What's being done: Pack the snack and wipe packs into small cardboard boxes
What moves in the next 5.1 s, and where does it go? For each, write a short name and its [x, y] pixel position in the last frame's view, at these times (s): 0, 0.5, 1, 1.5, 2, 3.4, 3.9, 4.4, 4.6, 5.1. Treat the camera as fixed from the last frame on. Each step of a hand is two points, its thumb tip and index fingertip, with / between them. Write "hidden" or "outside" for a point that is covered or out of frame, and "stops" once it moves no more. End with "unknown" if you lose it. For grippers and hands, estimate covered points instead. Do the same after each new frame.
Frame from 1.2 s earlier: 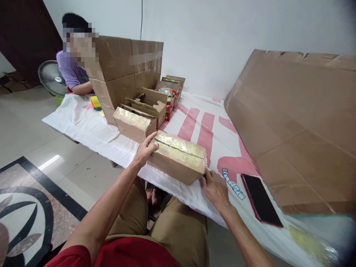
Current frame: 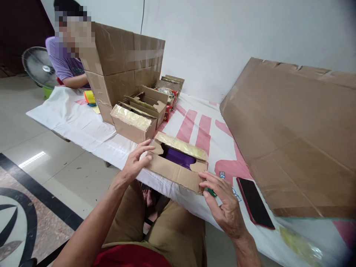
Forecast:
small taped cardboard box: [177, 162] [179, 159] [180, 160] [180, 155] [181, 155] [178, 160] [188, 175] stops
purple tissue pack: [179, 157] [179, 157] [179, 157] [175, 154] [170, 156] [170, 138] [183, 134] [181, 146] [190, 148] [209, 129]
left hand: [151, 157]/[154, 150] [157, 162]/[161, 156] [157, 160]/[164, 158] [159, 164]/[171, 160] [157, 165]/[166, 156] [157, 161]/[153, 143] [177, 165]/[151, 133] [158, 141]/[156, 134] [164, 141]/[163, 136] [178, 135]/[174, 110]
right hand: [207, 188]/[199, 183] [189, 158]/[188, 148] [191, 150]/[188, 143] [179, 160]/[173, 153] [170, 154]/[165, 156] [181, 132]/[177, 135] [209, 112]/[203, 116] [203, 167]/[202, 126] [192, 175]/[211, 122] [209, 140]/[230, 98]

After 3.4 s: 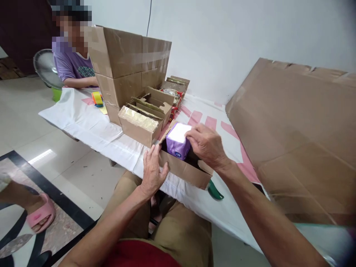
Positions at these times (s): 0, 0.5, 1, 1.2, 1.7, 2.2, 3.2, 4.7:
small taped cardboard box: [186, 163] [187, 155] stops
purple tissue pack: [179, 141] [197, 139] [192, 150] [203, 152] [226, 136] [236, 93] [175, 128] [108, 153]
small taped cardboard box: hidden hidden [107, 128] [107, 128] [107, 128] [107, 128] [98, 124] [87, 119]
left hand: [164, 163]/[161, 145] [186, 168]/[161, 136] [167, 144]/[165, 137] [174, 144]/[172, 138] [192, 140]/[185, 115] [191, 84]/[185, 89] [110, 133]/[117, 126] [100, 138]/[116, 137]
right hand: [188, 135]/[185, 138] [221, 117]/[214, 121] [214, 171]/[213, 130] [202, 178]/[222, 127] [222, 145]/[241, 103] [249, 107]/[268, 71] [196, 128]/[208, 111] [134, 172]/[117, 142]

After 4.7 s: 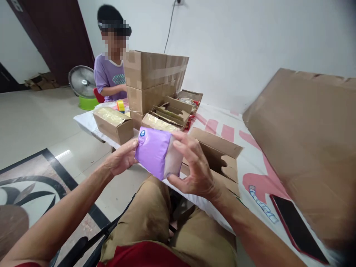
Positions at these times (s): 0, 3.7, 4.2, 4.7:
small taped cardboard box: [216, 159] [216, 159] [216, 159] [199, 145]
purple tissue pack: [158, 153] [176, 122] stops
left hand: [139, 141]/[148, 141] [179, 128]/[171, 117] [170, 160]/[171, 144] [177, 138]/[174, 138]

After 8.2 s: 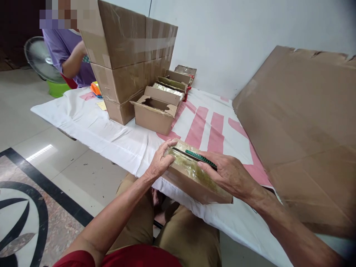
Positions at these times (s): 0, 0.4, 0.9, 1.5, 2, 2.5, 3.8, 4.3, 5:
green utility knife: [197, 156] [197, 160] [205, 162] [216, 156] [217, 172] [221, 174] [284, 198] [232, 200] [237, 209]
small taped cardboard box: [195, 176] [194, 175] [195, 174] [196, 176] [195, 176] [196, 175] [196, 173] [200, 176] [201, 183]
left hand: [172, 158]/[177, 144] [171, 159]/[176, 144] [171, 159]/[176, 146] [171, 159]/[176, 146] [172, 159]/[176, 146] [171, 159]/[176, 147] [169, 159]/[174, 146] [173, 164]/[168, 151] [173, 170]/[164, 169]
right hand: [200, 161]/[191, 153] [204, 165]/[200, 164] [217, 167]/[217, 173] [227, 164]/[223, 169] [226, 178]/[220, 178] [231, 180]/[221, 177] [296, 205]/[287, 200] [231, 196]/[226, 191] [237, 202]/[222, 198]

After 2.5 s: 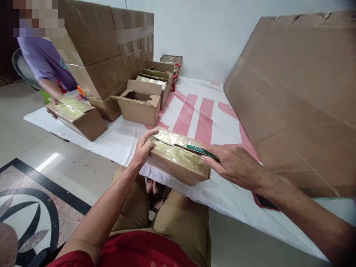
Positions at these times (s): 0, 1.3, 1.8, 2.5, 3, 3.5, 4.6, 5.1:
green utility knife: [199, 151] [256, 165] [217, 177] [219, 183] [220, 188] stops
left hand: [153, 145]/[158, 133] [152, 144]/[157, 133] [153, 148]/[150, 138] [152, 153]/[146, 154] [153, 155]/[148, 155] [155, 155]/[149, 154] [162, 152]/[153, 122] [135, 159]/[118, 117]
right hand: [205, 154]/[200, 155] [263, 168]/[259, 166] [214, 172]/[211, 169] [204, 171]/[194, 171] [190, 151]/[185, 141] [184, 145]/[182, 142] [192, 73]/[205, 94] [120, 160]/[145, 114]

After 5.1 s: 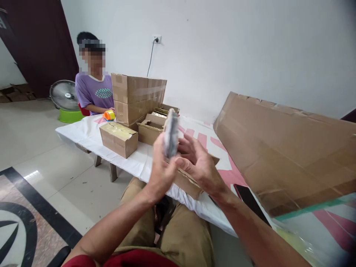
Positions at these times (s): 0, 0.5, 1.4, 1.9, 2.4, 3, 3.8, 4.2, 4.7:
white and brown snack pack: [171, 134] [183, 121] [169, 116] [151, 136] [151, 137] [149, 138] [150, 136] [150, 136] [146, 130]
left hand: [179, 156]/[169, 136] [160, 132]/[154, 123] [153, 123]/[148, 115] [149, 147]/[146, 144] [152, 149]/[145, 142] [152, 151]/[144, 143] [154, 151]/[146, 140] [153, 148]/[145, 138] [136, 148]/[132, 135]
right hand: [179, 152]/[183, 136] [202, 131]/[198, 129] [177, 118]/[180, 116] [159, 136]/[159, 136] [158, 139]/[157, 139] [158, 142]/[159, 144] [165, 139]/[168, 139] [163, 130]/[163, 134] [157, 137]/[159, 140]

